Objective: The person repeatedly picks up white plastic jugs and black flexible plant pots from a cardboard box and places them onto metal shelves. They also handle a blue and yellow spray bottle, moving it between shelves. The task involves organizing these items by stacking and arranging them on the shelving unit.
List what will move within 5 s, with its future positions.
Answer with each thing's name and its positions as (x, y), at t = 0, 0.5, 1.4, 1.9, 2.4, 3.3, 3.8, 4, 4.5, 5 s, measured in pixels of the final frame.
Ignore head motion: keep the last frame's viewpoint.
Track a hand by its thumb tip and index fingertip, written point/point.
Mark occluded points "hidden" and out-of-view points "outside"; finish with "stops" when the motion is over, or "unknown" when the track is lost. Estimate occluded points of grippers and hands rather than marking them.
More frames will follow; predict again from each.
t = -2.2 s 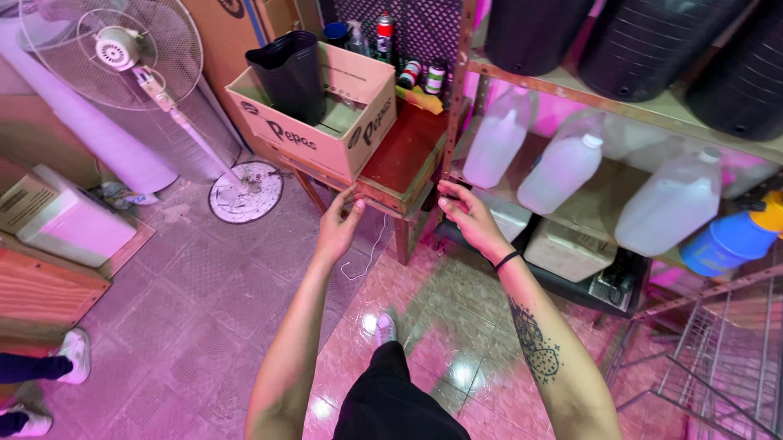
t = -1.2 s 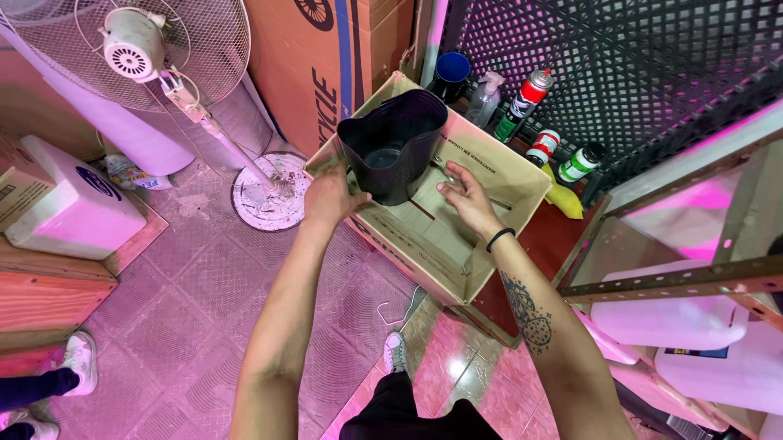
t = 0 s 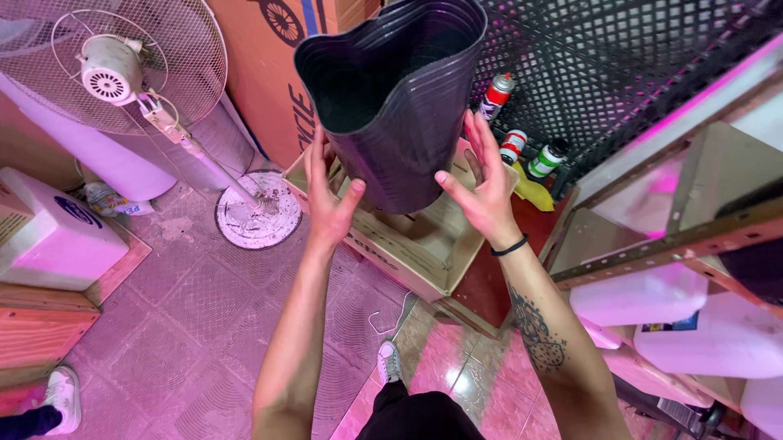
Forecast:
black plastic plant pot: (391, 108) (605, 263) outside outside outside outside stops
left hand: (366, 178)/(318, 125) (547, 370)/(503, 272) outside outside outside outside outside outside outside outside
right hand: (434, 175)/(479, 113) (619, 395)/(749, 324) outside outside outside outside outside outside outside outside

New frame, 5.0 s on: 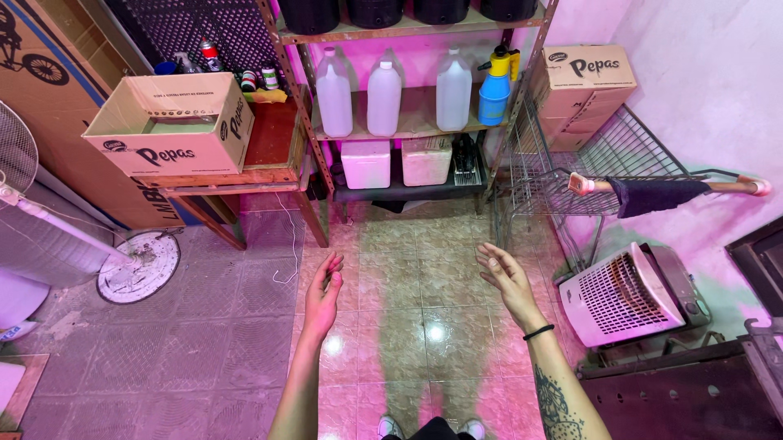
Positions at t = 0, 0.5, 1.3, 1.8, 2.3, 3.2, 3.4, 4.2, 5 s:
black plastic plant pot: (308, 16) (308, 16) (308, 16) (308, 16) (308, 16) (308, 16) (308, 16) (308, 16) outside
left hand: (337, 272)/(334, 252) (350, 288)/(344, 265) (285, 308)/(317, 274) (291, 300)/(318, 273) (341, 250)/(337, 236) (331, 130)/(324, 121) (329, 99)/(323, 91) (305, 17)/(288, 6) outside
right hand: (490, 259)/(485, 241) (499, 273)/(494, 252) (585, 275)/(539, 251) (573, 268)/(532, 249) (462, 232)/(460, 217) (405, 110)/(406, 100) (399, 87)/(399, 79) (350, 26)/(354, 17) (346, 2)/outside

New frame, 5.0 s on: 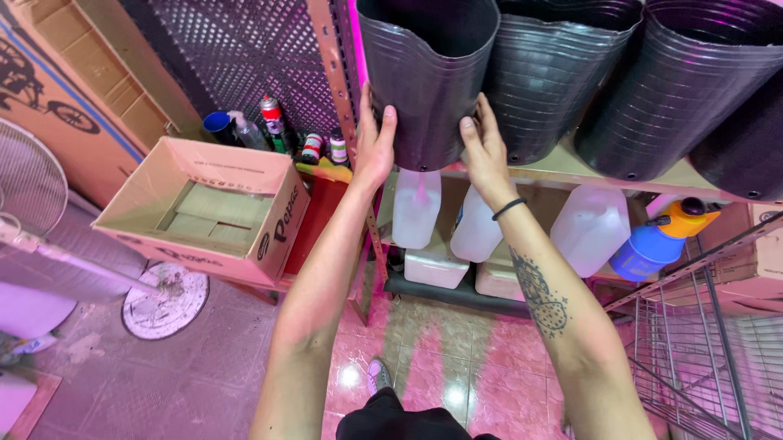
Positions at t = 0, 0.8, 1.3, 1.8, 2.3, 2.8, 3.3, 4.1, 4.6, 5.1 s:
black plastic plant pot: (426, 79) (376, 172) (251, 174) (195, 171) (195, 185) (187, 195) (169, 186) stops
left hand: (391, 105)/(365, 79) (303, 242)/(295, 206) (163, 217)/(180, 201) (106, 176)/(147, 185) (150, 183)/(165, 196) (140, 202)/(148, 206) (141, 244)/(151, 233) (374, 270)/(387, 253) (445, 187)/(446, 169) (452, 84)/(444, 72)
right hand: (466, 119)/(482, 92) (436, 220)/(436, 189) (297, 215)/(309, 176) (229, 166)/(240, 165) (210, 168)/(227, 174) (221, 185)/(228, 182) (245, 202)/(239, 194) (525, 287)/(508, 258) (622, 236)/(614, 211) (575, 132)/(587, 118)

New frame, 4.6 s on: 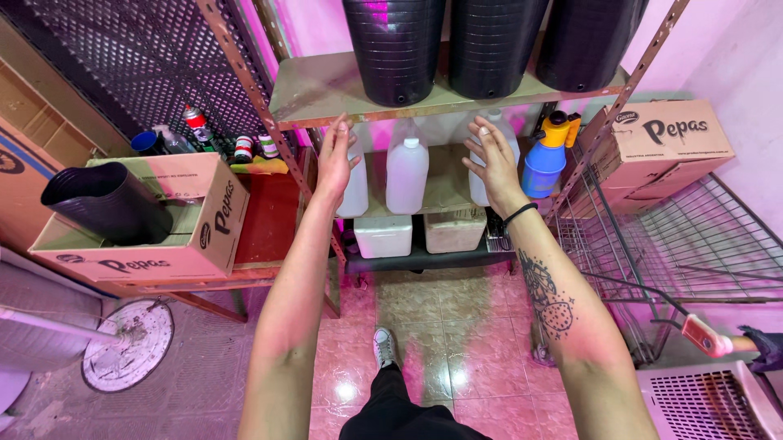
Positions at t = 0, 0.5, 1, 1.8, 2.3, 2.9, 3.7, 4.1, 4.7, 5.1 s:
black plastic plant pot: (395, 51) (395, 51) (397, 40) (333, 130) (187, 174) (117, 166) (180, 192) (161, 196) stops
left hand: (343, 125)/(344, 114) (338, 51)/(332, 45) (346, 38)/(353, 43) (262, 141)/(265, 124) (125, 208)/(136, 186) (56, 179)/(103, 188) (147, 198)/(167, 204) (123, 211)/(137, 214) (116, 248)/(124, 230) (239, 241)/(249, 219)
right hand: (481, 129)/(477, 117) (438, 67)/(449, 58) (433, 45)/(443, 40) (391, 126)/(389, 110) (261, 166)/(263, 143) (172, 136)/(190, 147) (220, 166)/(224, 162) (213, 159)/(221, 153) (258, 187)/(251, 178) (377, 206)/(366, 192)

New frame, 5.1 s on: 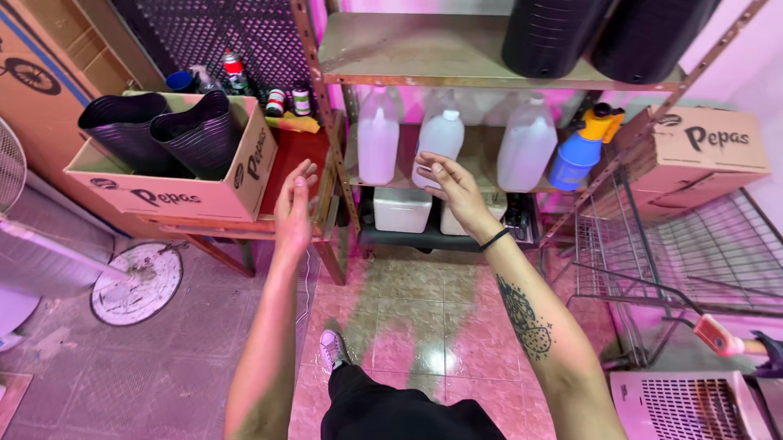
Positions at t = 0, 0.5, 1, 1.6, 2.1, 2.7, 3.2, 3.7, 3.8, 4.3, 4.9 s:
black plastic plant pot: (551, 37) (551, 37) (551, 37) (562, 6) (564, 7) (490, 74) (336, 106) (161, 128) (135, 127) (105, 128) (122, 122)
left hand: (298, 179)/(307, 161) (449, 146)/(457, 128) (500, 57)/(497, 47) outside outside (434, 77)/(426, 57) (278, 124)/(272, 106) (97, 139)/(97, 128) (67, 139)/(68, 129) (47, 135)/(48, 135) (64, 128)/(54, 126)
right hand: (434, 164)/(422, 151) (604, 167)/(590, 152) (651, 110)/(642, 101) (612, 22)/(617, 20) (615, 20)/(615, 14) (525, 113)/(544, 71) (369, 139)/(388, 101) (197, 147)/(216, 119) (165, 145)/(186, 119) (130, 138)/(155, 123) (165, 138)/(185, 126)

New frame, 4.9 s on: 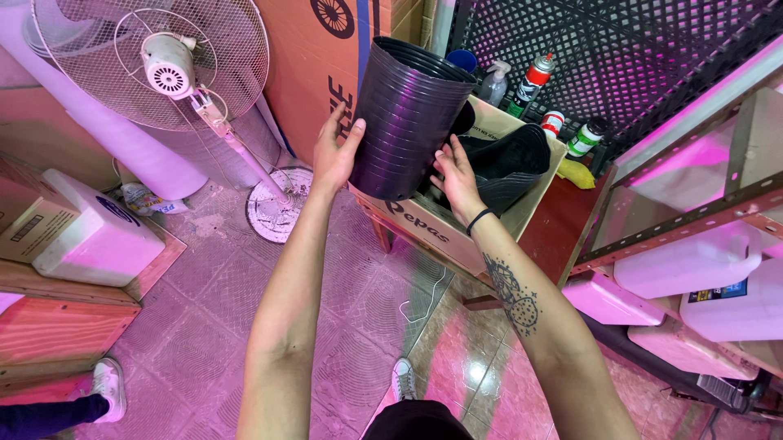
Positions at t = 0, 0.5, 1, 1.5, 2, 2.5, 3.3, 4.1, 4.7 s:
black plastic plant pot: outside outside outside outside outside outside outside outside (765, 344)
black plastic plant pot: (406, 120) (386, 113) stops
left hand: (363, 121)/(343, 103) (375, 212)/(356, 176) (540, 431)/(536, 386) outside outside outside outside outside outside/(777, 400)
right hand: (438, 152)/(454, 136) (496, 230)/(496, 201) outside/(666, 418) outside outside outside outside outside outside

